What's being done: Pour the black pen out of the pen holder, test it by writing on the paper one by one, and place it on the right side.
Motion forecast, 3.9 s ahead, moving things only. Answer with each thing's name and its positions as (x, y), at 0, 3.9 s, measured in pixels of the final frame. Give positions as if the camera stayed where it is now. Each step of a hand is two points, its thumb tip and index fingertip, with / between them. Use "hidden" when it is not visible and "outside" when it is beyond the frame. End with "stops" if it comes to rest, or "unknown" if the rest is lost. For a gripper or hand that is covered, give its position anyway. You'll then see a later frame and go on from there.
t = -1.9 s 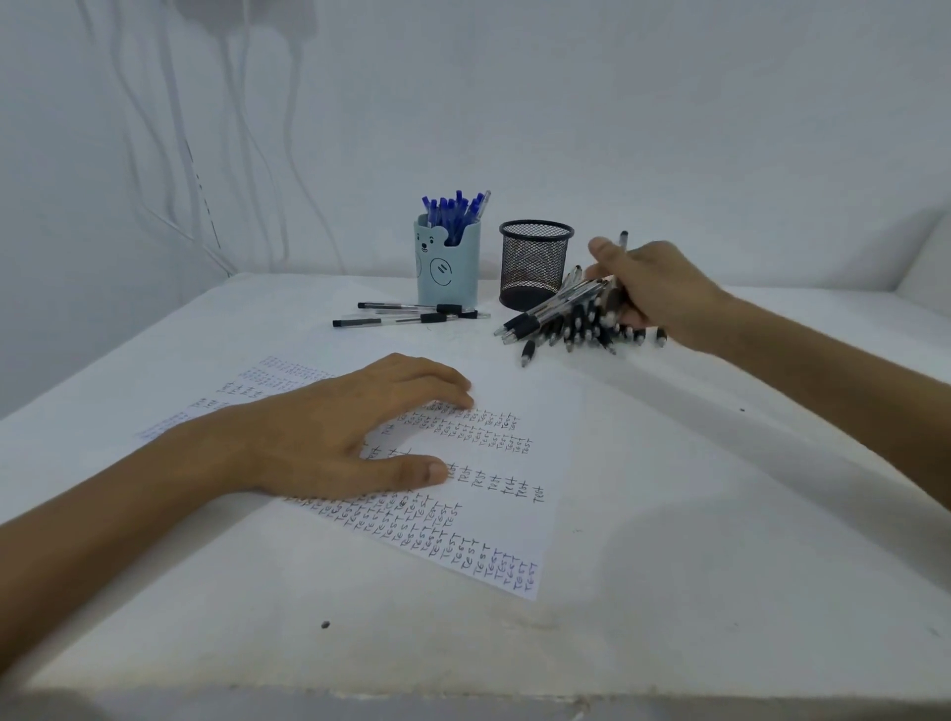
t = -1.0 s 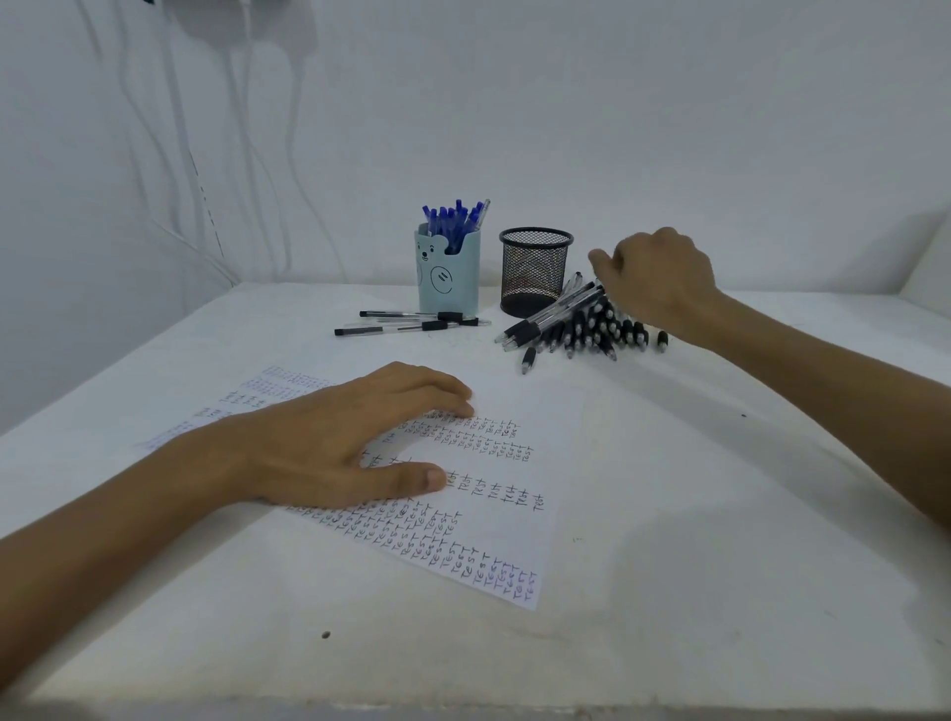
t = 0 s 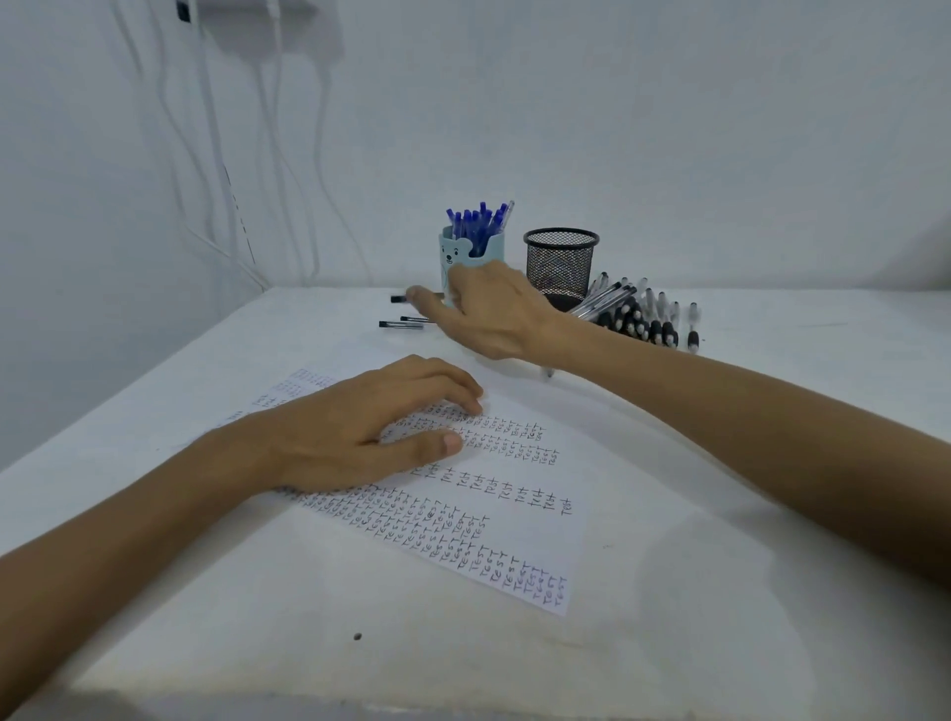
black pen with clear barrel: (440, 299) (600, 342)
left hand: (458, 435)/(480, 413) (484, 474)/(508, 408)
right hand: (417, 286)/(467, 310) (574, 305)/(568, 336)

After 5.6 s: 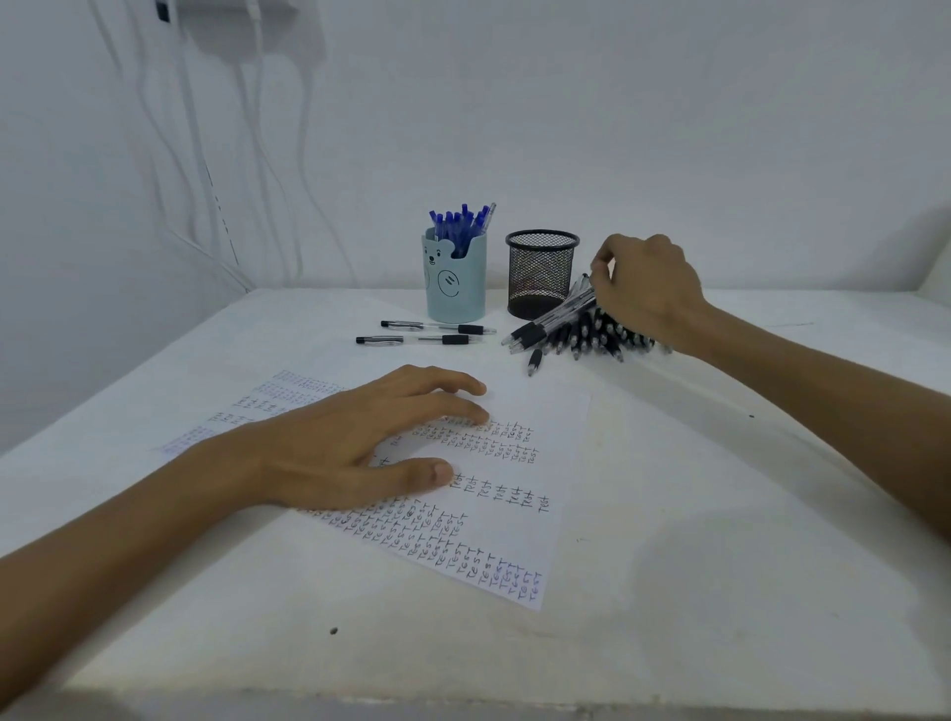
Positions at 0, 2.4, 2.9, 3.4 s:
black pen with clear barrel: (419, 340) (579, 344) (573, 346) (569, 346)
right hand: (605, 261)/(605, 264) (535, 394)/(548, 400) (529, 409)/(546, 412) (529, 405)/(547, 409)

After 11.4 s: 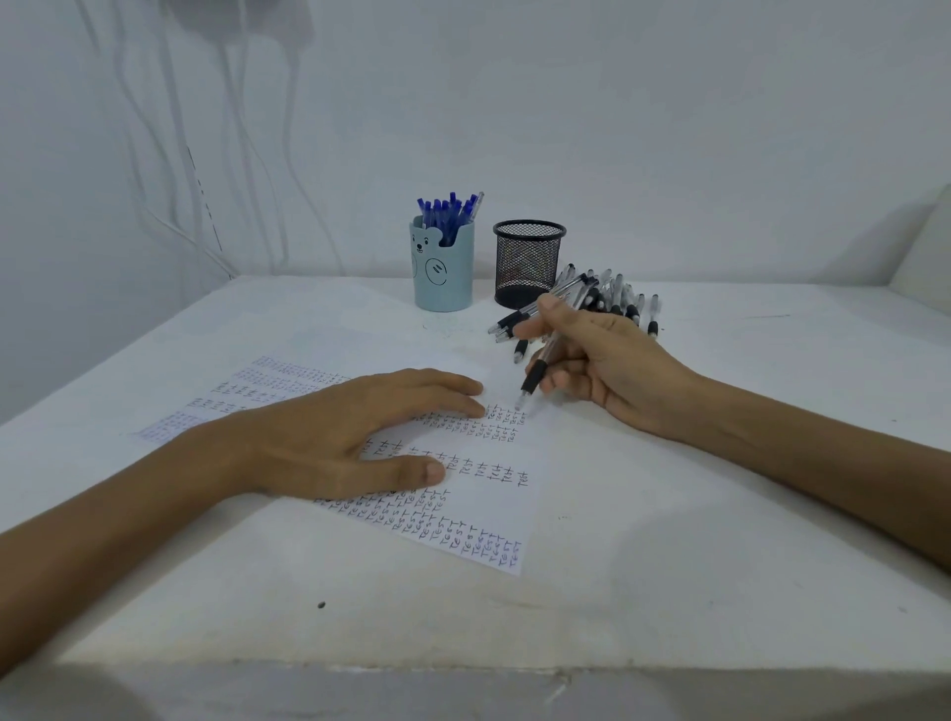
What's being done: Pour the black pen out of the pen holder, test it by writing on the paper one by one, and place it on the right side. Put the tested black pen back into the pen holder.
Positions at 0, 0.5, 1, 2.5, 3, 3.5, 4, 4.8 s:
black pen with clear barrel: (551, 346) (610, 279) (609, 289) hidden hidden hidden hidden hidden
bunch of black pens: (547, 306) (547, 306) (547, 306) (565, 313) (563, 314) (566, 314) (570, 308) (573, 306)
bunch of black pens: (614, 300) (614, 300) (614, 300) (650, 303) (655, 298) (651, 304) stops
right hand: (544, 298)/(518, 339) (587, 250)/(621, 254) (612, 270)/(621, 279) (592, 281)/(620, 298) (627, 281)/(636, 293) (596, 283)/(616, 304) (588, 312)/(621, 309) (614, 314)/(623, 311)

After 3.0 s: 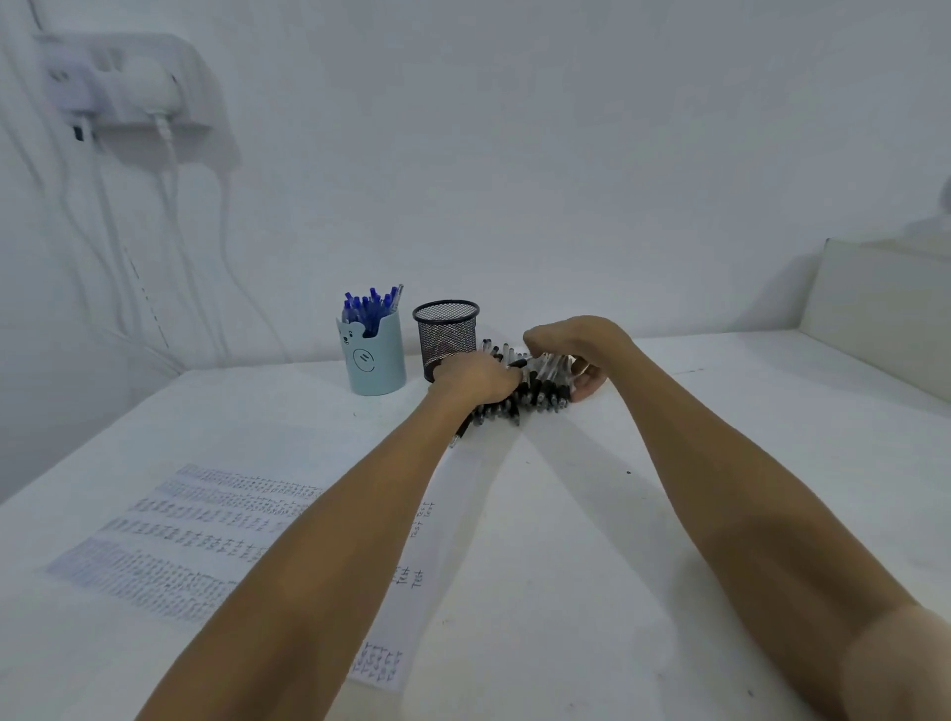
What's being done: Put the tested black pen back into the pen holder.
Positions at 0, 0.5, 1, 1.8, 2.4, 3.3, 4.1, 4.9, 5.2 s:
bunch of black pens: (487, 389) (488, 391) (487, 388) (489, 386) (494, 348) (463, 387) (463, 378) (471, 293) (468, 331)
bunch of black pens: (550, 381) (550, 385) (550, 384) (550, 382) (577, 351) (605, 398) (536, 393) (535, 312) (526, 325)
black pen with clear barrel: hidden hidden hidden hidden hidden hidden hidden (494, 244) (494, 290)
left hand: (522, 369)/(478, 381) (527, 379)/(491, 375) (514, 381)/(490, 364) (501, 386)/(491, 372) (512, 362)/(502, 355) (483, 392)/(485, 385) (485, 380)/(491, 377) (499, 320)/(483, 295) (504, 348)/(483, 316)
right hand: (541, 355)/(555, 363) (514, 359)/(538, 374) (512, 386)/(545, 378) (539, 383)/(547, 380) (553, 349)/(558, 349) (584, 412)/(595, 416) (490, 395)/(522, 373) (510, 312)/(518, 299) (495, 324)/(504, 311)

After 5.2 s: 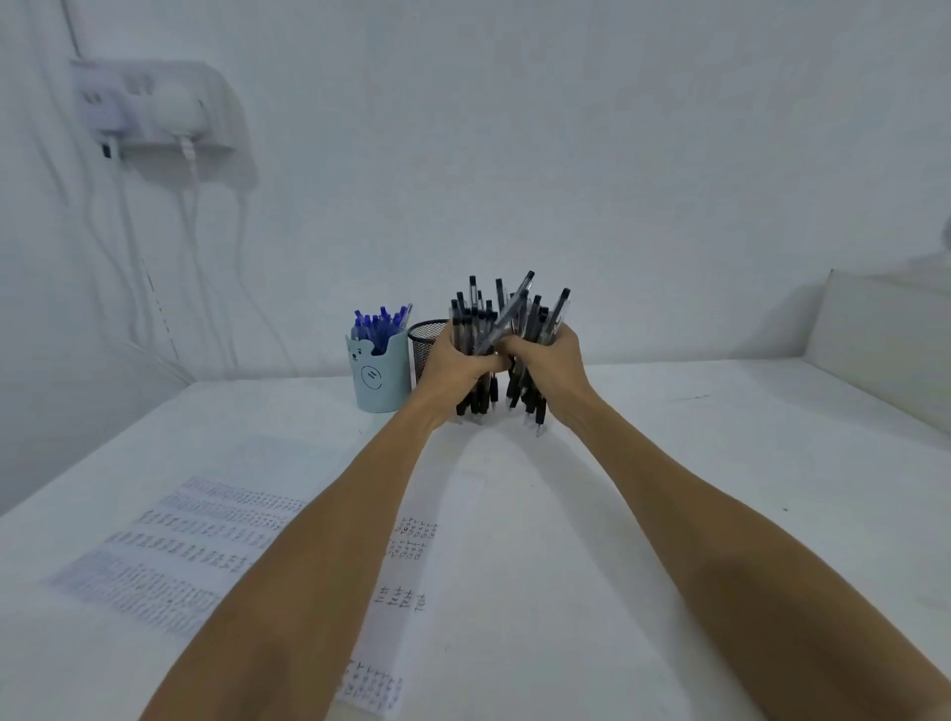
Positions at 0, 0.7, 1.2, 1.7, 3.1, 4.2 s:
bunch of black pens: (475, 352) (480, 361) (484, 358) (475, 358) (502, 403) (469, 363)
bunch of black pens: (533, 349) (532, 337) (531, 333) (565, 363) (577, 402) (531, 357)
black pen with clear barrel: (505, 317) (498, 317) (540, 440) (540, 440) hidden hidden
left hand: (510, 370)/(490, 337) (508, 378)/(503, 354) (505, 379)/(507, 355) (506, 349)/(495, 350) (528, 422)/(510, 416) (511, 370)/(500, 344)
right hand: (502, 346)/(511, 333) (508, 321)/(516, 316) (507, 314)/(520, 314) (522, 359)/(534, 361) (544, 390)/(546, 387) (493, 331)/(507, 338)

